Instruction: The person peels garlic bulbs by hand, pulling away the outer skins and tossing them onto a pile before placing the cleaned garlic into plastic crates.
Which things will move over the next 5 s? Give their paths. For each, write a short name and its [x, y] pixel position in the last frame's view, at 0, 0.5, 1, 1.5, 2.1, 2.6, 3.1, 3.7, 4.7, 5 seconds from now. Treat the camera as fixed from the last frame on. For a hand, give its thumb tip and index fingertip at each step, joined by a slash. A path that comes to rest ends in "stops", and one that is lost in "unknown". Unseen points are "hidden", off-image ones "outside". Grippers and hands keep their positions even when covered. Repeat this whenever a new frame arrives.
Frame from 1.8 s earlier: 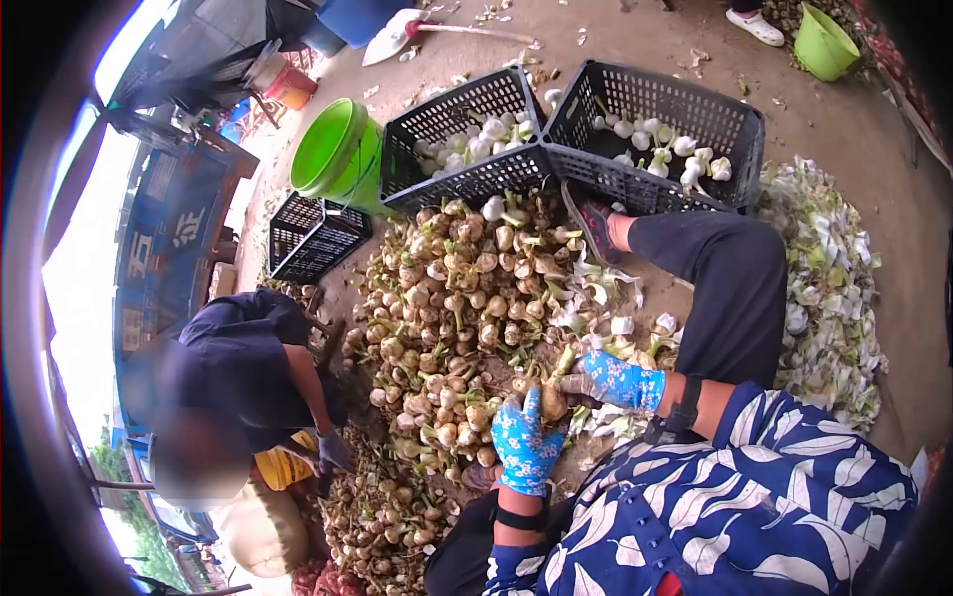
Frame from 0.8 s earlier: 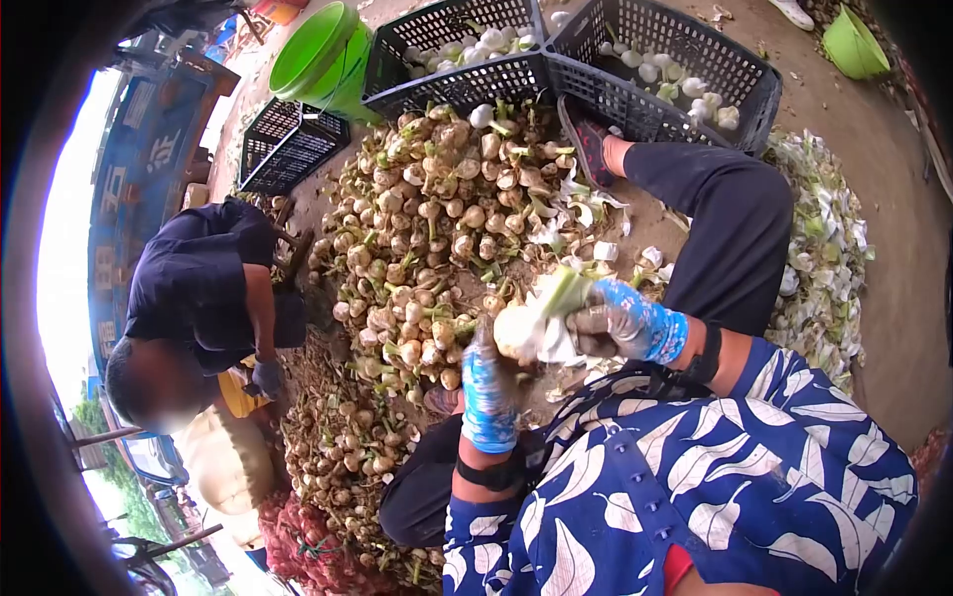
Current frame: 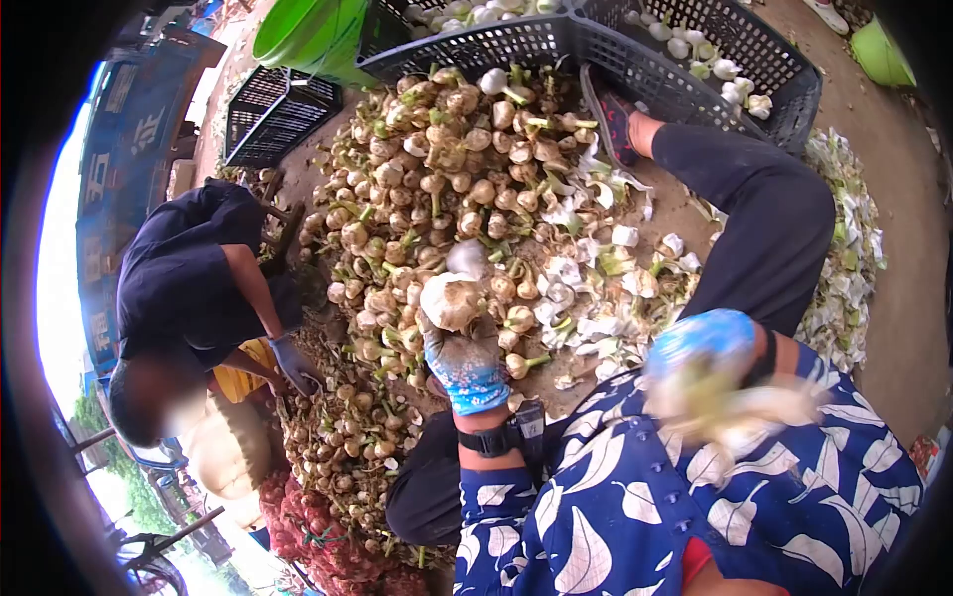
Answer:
garlic bulb: [451, 301] [524, 309] [537, 294] hidden hidden hidden hidden hidden hidden hidden
garlic bulb: hidden hidden hidden hidden [514, 298] [576, 325] [562, 304] [439, 320] hidden hidden
garlic bulb: hidden hidden hidden hidden hidden hidden hidden hidden [542, 234] [575, 247]
left hand: [422, 314]/[446, 289] [480, 302]/[505, 282] [498, 298]/[509, 298] [529, 251]/[505, 192] [524, 312]/[486, 269] [588, 347]/[576, 295] [544, 308]/[523, 290] [399, 347]/[418, 315] [553, 258]/[549, 227] [559, 257]/[561, 243]
right hand: [682, 408]/[670, 407] [557, 301]/[556, 298] [572, 309]/[575, 285] [561, 271]/[571, 246] [526, 286]/[542, 295] [588, 308]/[597, 334] [604, 316]/[596, 325] [646, 340]/[641, 334] [618, 284]/[617, 272] [593, 259]/[578, 228]

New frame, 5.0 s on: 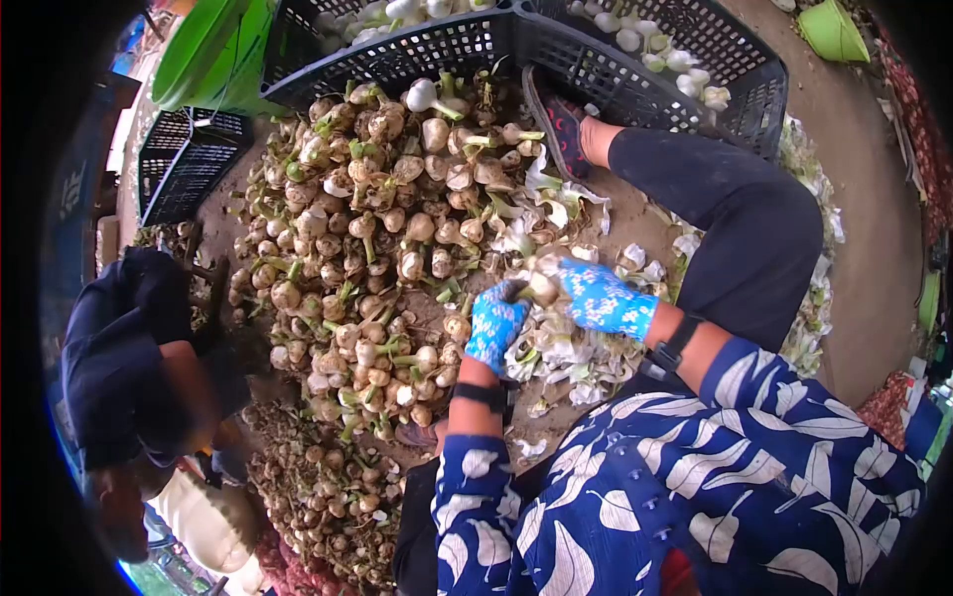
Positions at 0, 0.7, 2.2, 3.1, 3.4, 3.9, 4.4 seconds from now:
garlic bulb: [539, 288] [596, 437] [585, 383] [464, 389] [419, 307] hidden hidden
garlic bulb: hidden hidden hidden hidden hidden [425, 344] [426, 319]
left hand: [522, 300]/[521, 282] [609, 449]/[559, 398] [570, 392]/[565, 385] [448, 412]/[439, 374] [397, 390]/[396, 367] [609, 386]/[587, 372] [435, 320]/[417, 312]
right hand: [564, 302]/[543, 269] [629, 421]/[603, 402] [611, 370]/[606, 354] [667, 460]/[650, 458] [612, 391]/[607, 365] [581, 381]/[562, 347] [531, 326]/[514, 308]

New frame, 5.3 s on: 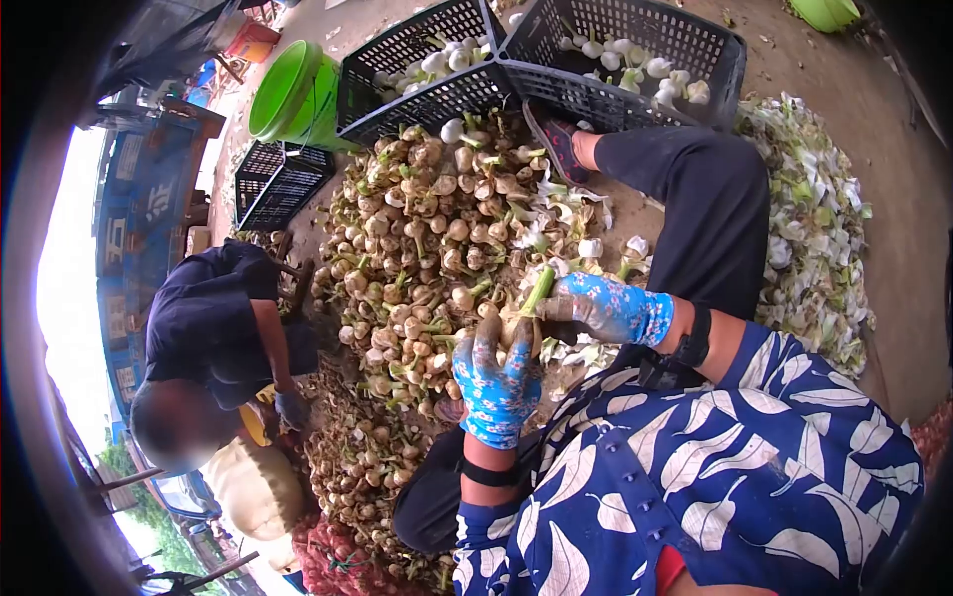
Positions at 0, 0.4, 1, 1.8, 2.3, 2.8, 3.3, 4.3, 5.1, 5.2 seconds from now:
garlic bulb: [517, 328] [503, 334] [528, 322] [468, 290] hidden hidden hidden hidden hidden hidden
garlic bulb: hidden hidden hidden hidden hidden [501, 293] [499, 297] [511, 326] [471, 325] [487, 322]
left hand: [525, 355]/[524, 317] [489, 338]/[500, 308] [495, 310]/[502, 307] [437, 301]/[453, 283] [481, 258]/[471, 229] [518, 298]/[503, 286] [510, 308]/[488, 286] [525, 340]/[489, 304] [465, 342]/[469, 308] [489, 333]/[482, 308]
right hand: [544, 324]/[527, 313] [537, 300]/[526, 303] [549, 302]/[549, 293] [533, 296]/[513, 311] [541, 284]/[551, 258] [528, 295]/[528, 281] [507, 291]/[509, 283] [531, 315]/[521, 309] [546, 282]/[539, 262] [520, 313]/[506, 290]

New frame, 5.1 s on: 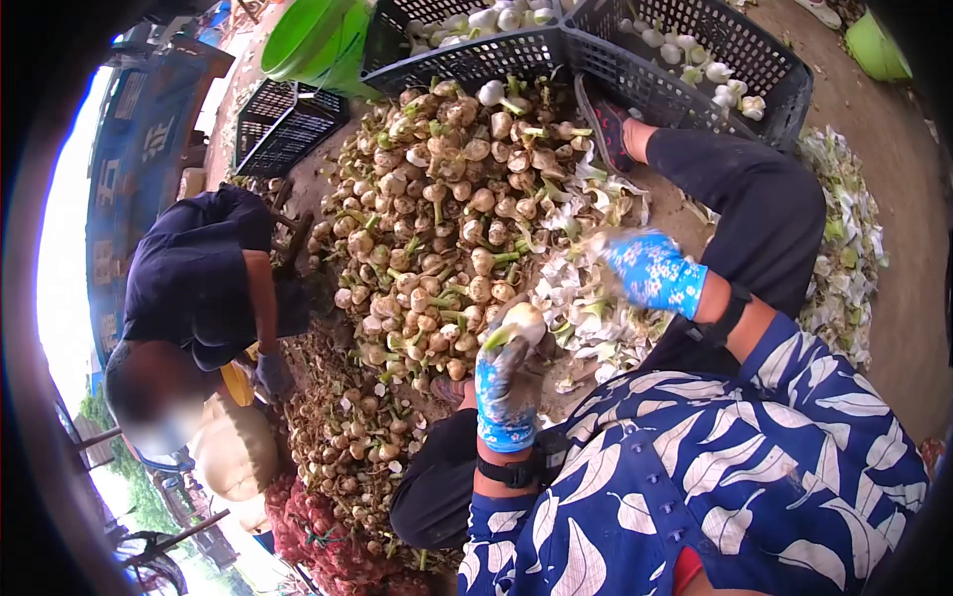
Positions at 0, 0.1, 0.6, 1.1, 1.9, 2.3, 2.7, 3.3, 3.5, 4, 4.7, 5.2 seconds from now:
garlic bulb: [523, 323] [534, 319] [541, 315] [532, 301] [544, 320] [540, 312] [545, 316] [555, 323] [557, 324] [572, 235] hidden hidden
garlic bulb: [482, 261] [482, 261] [482, 261] [482, 261] [482, 261] [482, 261] [482, 261] [482, 261] [482, 261] [482, 261] [472, 240] [507, 283]
left hand: [518, 345]/[519, 302] [539, 333]/[528, 300] [549, 332]/[529, 290] [521, 308]/[514, 284] [553, 321]/[545, 304] [546, 313]/[543, 301] [556, 311]/[549, 305] [568, 337]/[560, 319] [570, 341]/[562, 324] [568, 284]/[563, 234] [477, 245]/[477, 226] [522, 291]/[488, 269]
right hand: [599, 280]/[592, 256] [578, 316]/[563, 286] [563, 319]/[557, 303] [563, 318]/[569, 309] [584, 318]/[584, 313] [579, 319]/[581, 309] [579, 320]/[582, 312] [594, 327]/[586, 320] [589, 320]/[585, 313] [590, 253]/[565, 235] [571, 286]/[553, 267] [527, 271]/[523, 275]

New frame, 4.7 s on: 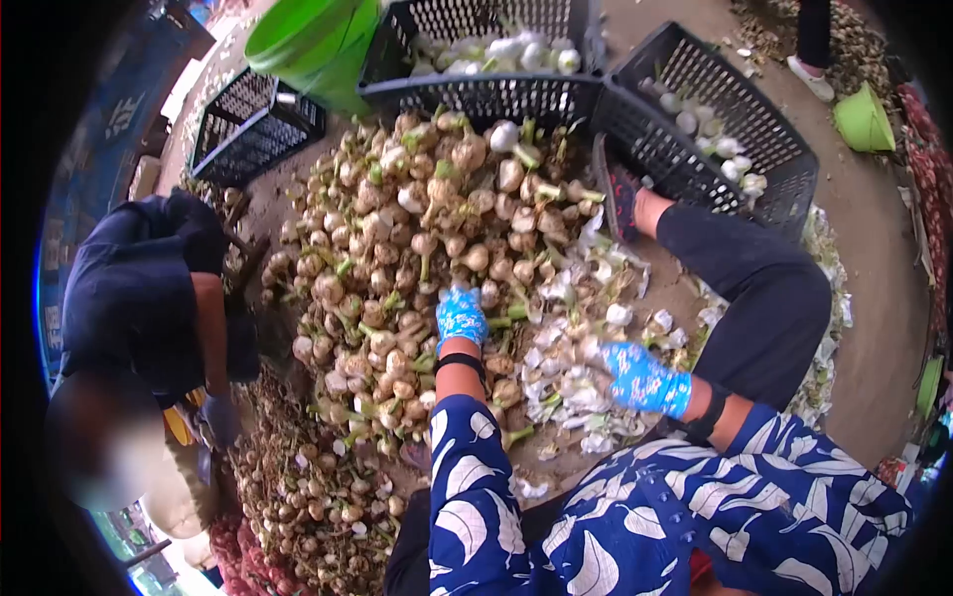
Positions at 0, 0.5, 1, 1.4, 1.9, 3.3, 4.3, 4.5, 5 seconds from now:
garlic bulb: [465, 302] [548, 381] [639, 440] [609, 429] [604, 414] [658, 232] hidden hidden hidden
garlic bulb: hidden hidden hidden hidden hidden hidden [552, 359] [548, 389] [570, 389]
left hand: [470, 310]/[470, 287] [561, 389]/[524, 363] [633, 448]/[636, 422] [622, 442]/[597, 410] [590, 390]/[587, 388] [592, 292]/[569, 235] [583, 383]/[575, 349] [592, 410]/[594, 380] [588, 392]/[586, 385]
right hand: [600, 376]/[580, 355] [578, 373]/[562, 371] [660, 432]/[627, 421] [632, 421]/[616, 406] [628, 427]/[627, 410] [649, 366]/[639, 350] [592, 357]/[585, 354] [610, 404]/[595, 388] [635, 400]/[630, 386]

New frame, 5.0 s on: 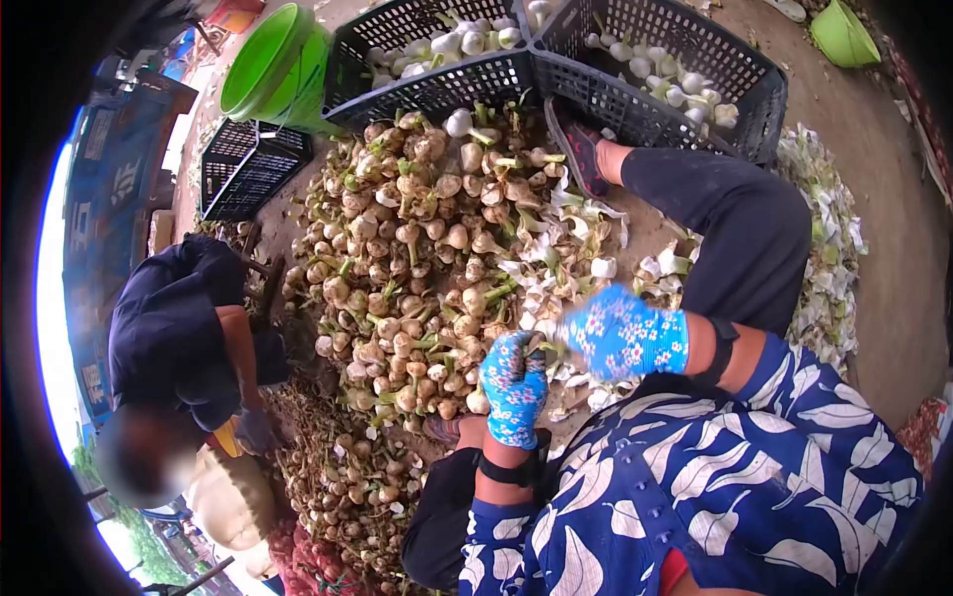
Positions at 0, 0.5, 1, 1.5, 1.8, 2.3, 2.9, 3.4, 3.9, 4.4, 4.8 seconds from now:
garlic bulb: [548, 346] [527, 267] [613, 130] stops
garlic bulb: hidden hidden [476, 230] [519, 311] [538, 348] [545, 379] [523, 376] [530, 381] [524, 393] [662, 63] hidden
left hand: [534, 342]/[531, 335] [483, 269]/[485, 248] [483, 245]/[487, 230] [532, 323]/[504, 291] [549, 361]/[523, 322] [506, 375]/[515, 360] [488, 361]/[506, 356] [509, 374]/[514, 372] [474, 395]/[492, 384] [607, 286]/[546, 190] [483, 266]/[467, 261]
right hand: [582, 346]/[576, 333] [591, 312]/[591, 293] [565, 298]/[556, 286] [518, 293]/[527, 296] [541, 335]/[545, 334] [581, 370]/[572, 379] [627, 322]/[593, 328] [554, 372]/[546, 357] [572, 390]/[573, 385] [582, 341]/[560, 318] [563, 311]/[557, 296]

